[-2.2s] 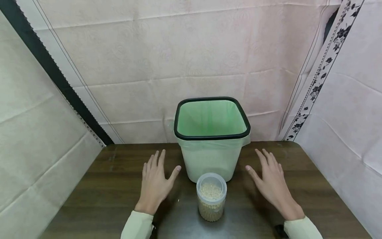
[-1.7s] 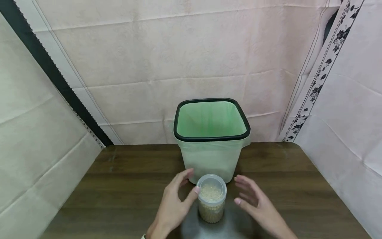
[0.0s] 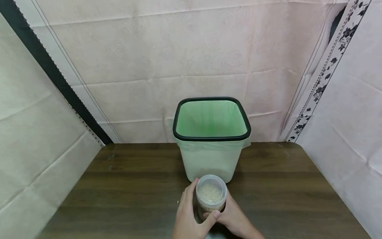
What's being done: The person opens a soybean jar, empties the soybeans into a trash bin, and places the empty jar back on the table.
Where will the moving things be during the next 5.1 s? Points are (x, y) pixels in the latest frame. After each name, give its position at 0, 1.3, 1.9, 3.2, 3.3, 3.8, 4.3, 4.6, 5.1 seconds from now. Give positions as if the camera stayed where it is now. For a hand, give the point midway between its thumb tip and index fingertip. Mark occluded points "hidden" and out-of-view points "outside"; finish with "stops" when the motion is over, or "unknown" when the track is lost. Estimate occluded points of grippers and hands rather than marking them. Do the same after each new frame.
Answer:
clear plastic jar: (211, 204) (211, 204) (211, 205) (213, 201) (214, 201) (220, 202) stops
round translucent jar lid: (211, 190) (212, 189) (213, 191) (189, 179) (182, 181) (189, 207) (186, 209) stops
left hand: (207, 192) (206, 190) (215, 192) (194, 176) (188, 178) (192, 207) (183, 184) (164, 142) (176, 115)
right hand: (207, 196) (206, 196) (209, 197) (205, 197) (207, 197) (213, 197) stops

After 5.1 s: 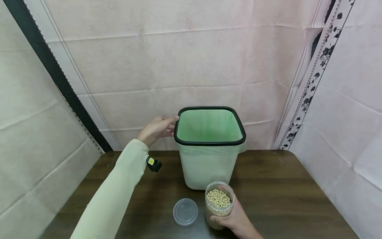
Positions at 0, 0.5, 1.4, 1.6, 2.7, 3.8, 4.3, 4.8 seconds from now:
clear plastic jar: (219, 205) (221, 204) (258, 125) (252, 118) (249, 113) (250, 111) stops
right hand: (213, 200) (215, 198) (249, 115) (243, 112) (237, 114) stops

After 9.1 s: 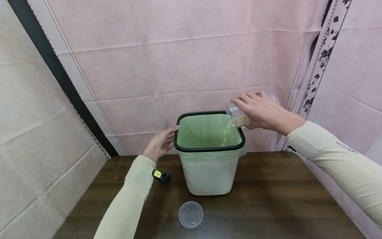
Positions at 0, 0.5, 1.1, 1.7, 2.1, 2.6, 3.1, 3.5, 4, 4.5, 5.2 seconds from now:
clear plastic jar: (252, 109) (254, 109) (254, 109) (252, 110) (251, 108) (251, 108) (250, 106) (249, 106) (245, 102) (249, 107) (239, 181)
right hand: (237, 115) (237, 115) (238, 115) (236, 116) (235, 116) (235, 116) (235, 117) (235, 114) (230, 110) (234, 115) (234, 178)

